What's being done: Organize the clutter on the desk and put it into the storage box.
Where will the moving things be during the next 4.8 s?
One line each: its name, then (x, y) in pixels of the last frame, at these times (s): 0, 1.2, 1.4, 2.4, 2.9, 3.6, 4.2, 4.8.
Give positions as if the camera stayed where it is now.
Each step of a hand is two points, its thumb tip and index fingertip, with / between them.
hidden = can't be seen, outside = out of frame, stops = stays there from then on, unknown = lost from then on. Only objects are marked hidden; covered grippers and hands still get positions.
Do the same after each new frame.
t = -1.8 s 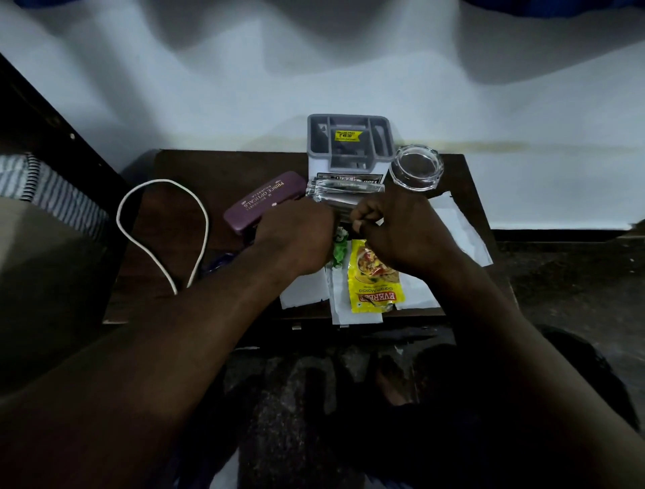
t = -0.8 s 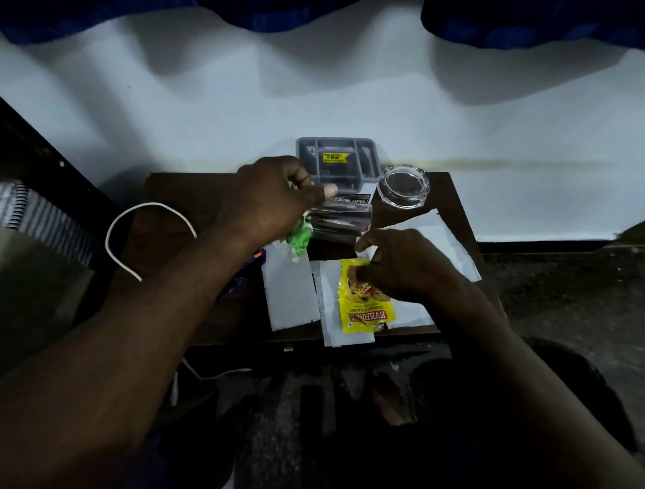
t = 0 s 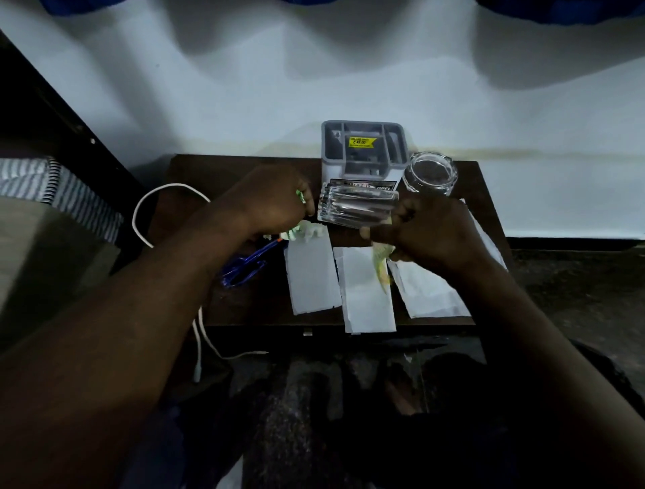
green and white crumpled wrapper: (302, 227) (317, 199) (317, 234) (372, 224) (352, 224) (337, 188) (321, 179) hidden
yellow spice packet: (382, 262) (415, 246) (418, 238) (443, 198) hidden hidden hidden hidden
left hand: (295, 207)/(313, 214) (321, 204)/(311, 199) (333, 210)/(323, 201) (374, 225)/(381, 218) (389, 174)/(368, 208) (347, 204)/(352, 204) (356, 187)/(330, 191) (334, 164)/(341, 149)
right hand: (363, 231)/(392, 229) (390, 192)/(400, 198) (417, 199)/(413, 190) (411, 206)/(411, 201) (434, 170)/(424, 207) (404, 238)/(396, 221) (414, 231)/(408, 230) (412, 227)/(392, 232)

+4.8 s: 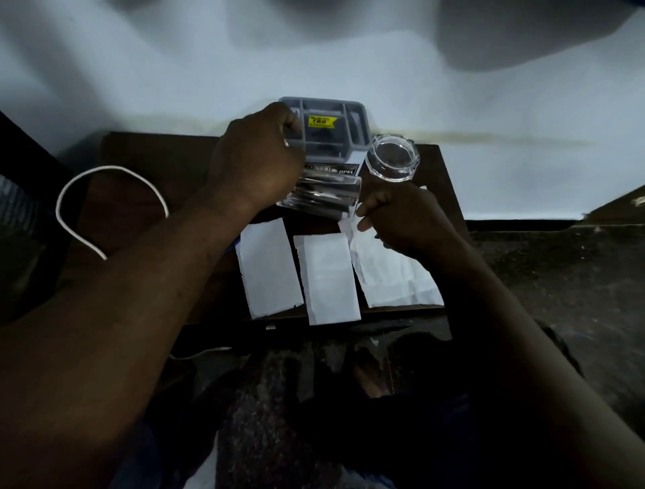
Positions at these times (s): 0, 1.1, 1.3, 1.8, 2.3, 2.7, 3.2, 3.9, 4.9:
green and white crumpled wrapper: hidden (279, 115) (278, 143) (282, 154) (266, 115) (269, 112) (297, 120) (289, 123) (273, 114)
yellow spice packet: hidden hidden hidden hidden (412, 143) (415, 133) (397, 148) (375, 165) (400, 155)
gray compartment storage box: (324, 132) (338, 108) (336, 95) (339, 98) (334, 101) (333, 105) (365, 121) (352, 129) (333, 121)
small white paper scrap: hidden hidden (397, 46) (397, 46) (397, 46) (397, 46) (407, 63) (417, 82) hidden
left hand: (291, 146)/(299, 129) (300, 112)/(301, 111) (296, 98)/(270, 82) (297, 121)/(283, 95) (300, 106)/(274, 117) (289, 106)/(270, 116) (320, 116)/(304, 110) (301, 117)/(286, 119) (286, 113)/(274, 115)
right hand: (374, 213)/(355, 219) (381, 155)/(370, 128) (384, 146)/(374, 126) (401, 146)/(379, 124) (395, 136)/(386, 105) (402, 119)/(398, 93) (364, 151)/(370, 109) (360, 146)/(380, 116) (368, 146)/(375, 155)

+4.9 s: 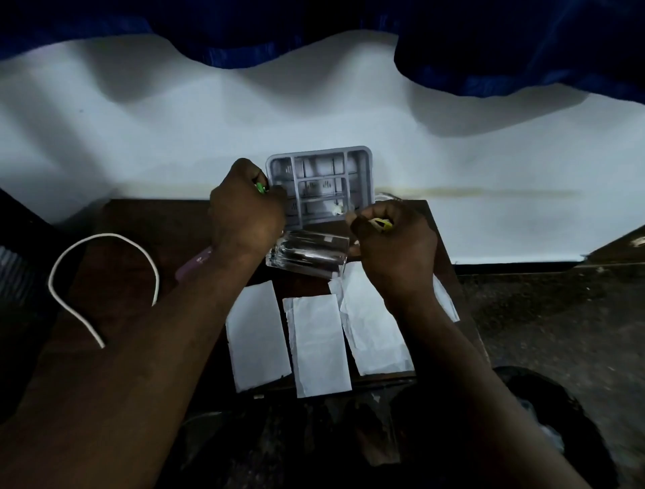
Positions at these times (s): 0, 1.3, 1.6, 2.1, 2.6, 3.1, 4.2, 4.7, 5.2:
green and white crumpled wrapper: (260, 187) (256, 185) (260, 186) (278, 197) (264, 188) (258, 184) (273, 192) (269, 189) (257, 188)
gray compartment storage box: (321, 187) (321, 181) (329, 183) (345, 191) (326, 190) (319, 184) (328, 198) (326, 190) (313, 188)
small white paper scrap: (337, 210) (337, 210) (337, 210) (337, 210) (337, 210) hidden hidden hidden (334, 237)
left hand: (273, 185)/(262, 188) (270, 180)/(256, 181) (274, 182)/(258, 181) (294, 192)/(282, 182) (269, 188)/(260, 181) (265, 181)/(255, 173) (275, 188)/(265, 168) (274, 182)/(260, 167) (259, 188)/(251, 180)
right hand: (350, 215)/(358, 224) (369, 171)/(374, 222) (359, 228)/(352, 184) (344, 240)/(333, 220) (343, 237)/(352, 201) (357, 217)/(351, 193) (332, 251)/(345, 227) (361, 230)/(355, 225) (365, 224)/(357, 238)

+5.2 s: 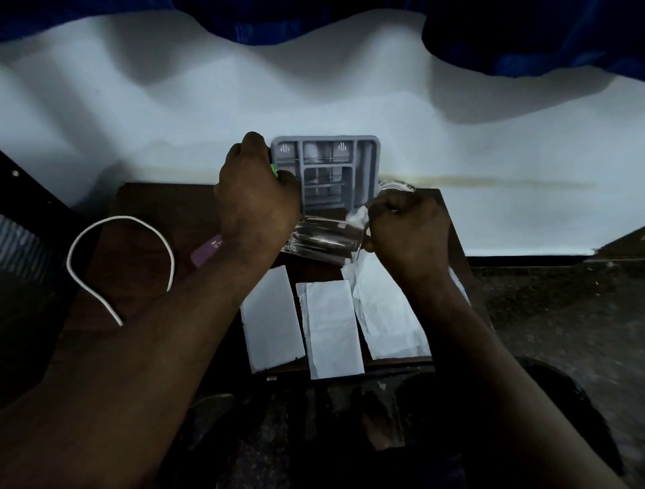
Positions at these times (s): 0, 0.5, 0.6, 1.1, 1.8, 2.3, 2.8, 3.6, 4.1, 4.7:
green and white crumpled wrapper: (274, 170) (266, 172) (272, 173) (277, 172) (284, 170) hidden hidden hidden (371, 376) (397, 375)
yellow spice packet: hidden hidden hidden hidden hidden (334, 260) hidden hidden (366, 411) (405, 396)
small white paper scrap: (357, 217) (363, 237) (358, 241) hidden hidden hidden hidden hidden hidden hidden
left hand: (276, 170)/(268, 162) (276, 175)/(264, 170) (284, 174)/(272, 169) (297, 181)/(287, 171) (296, 162)/(293, 160) (323, 176)/(327, 191) (347, 221)/(365, 200) (400, 362)/(403, 303) (381, 404)/(364, 355) (393, 414)/(385, 384)
right hand: (381, 209)/(372, 223) (363, 221)/(364, 224) (354, 220)/(358, 221) (333, 230)/(341, 225) (332, 212)/(346, 230) (337, 202)/(321, 211) (347, 228)/(329, 228) (377, 335)/(351, 311) (379, 328)/(345, 359) (400, 310)/(387, 353)

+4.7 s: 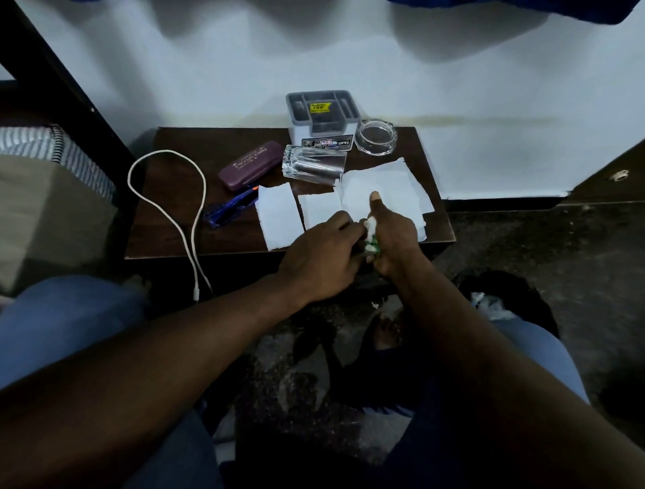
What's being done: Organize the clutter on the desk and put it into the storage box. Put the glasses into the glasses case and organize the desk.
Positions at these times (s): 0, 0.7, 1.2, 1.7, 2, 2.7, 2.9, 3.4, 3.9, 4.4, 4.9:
green and white crumpled wrapper: (371, 240) (418, 215) (505, 220) (542, 280) (530, 304) (485, 306) (485, 306) hidden hidden hidden hidden
yellow spice packet: (376, 251) (409, 238) (498, 236) (540, 295) (520, 301) (481, 314) (481, 314) (481, 314) hidden hidden hidden
left hand: (364, 250)/(360, 236) (395, 228)/(403, 211) (493, 229)/(481, 222) (517, 291)/(529, 277) (502, 310)/(533, 299) (508, 294)/(503, 283) (487, 273)/(501, 259) (284, 232)/(290, 211) (225, 206)/(224, 189) (219, 219)/(216, 207) (220, 216)/(216, 207)
right hand: (372, 194)/(363, 222) (436, 185)/(399, 191) (509, 201)/(503, 194) (551, 273)/(555, 265) (545, 295)/(535, 297) (520, 267)/(514, 272) (504, 249)/(500, 256) (291, 198)/(285, 202) (263, 179)/(250, 179) (277, 177)/(265, 184) (276, 190)/(271, 193)

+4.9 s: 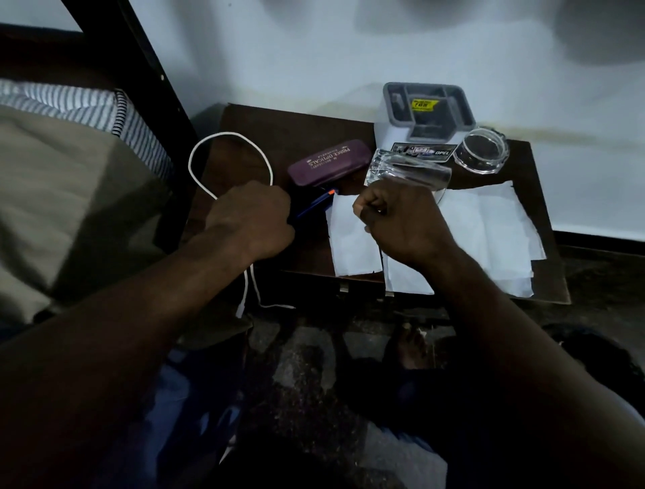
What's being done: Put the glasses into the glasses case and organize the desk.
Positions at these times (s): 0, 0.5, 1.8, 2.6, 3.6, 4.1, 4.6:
blue eyeglasses: (308, 208) (304, 200) (386, 159) (373, 147) (362, 106) (390, 110) (411, 107)
purple glasses case: (330, 162) (330, 162) (329, 161) (321, 161) (335, 145) (327, 157) (326, 171)
left hand: (288, 227)/(282, 213) (298, 206)/(278, 203) (315, 205)/(320, 181) (320, 179)/(306, 153) (324, 141)/(319, 131) (306, 143)/(321, 139) (320, 143)/(342, 148)
right hand: (360, 208)/(355, 213) (338, 198)/(343, 187) (408, 173)/(400, 168) (392, 163)/(404, 158) (343, 142)/(344, 142) (350, 140)/(339, 143) (362, 150)/(359, 125)

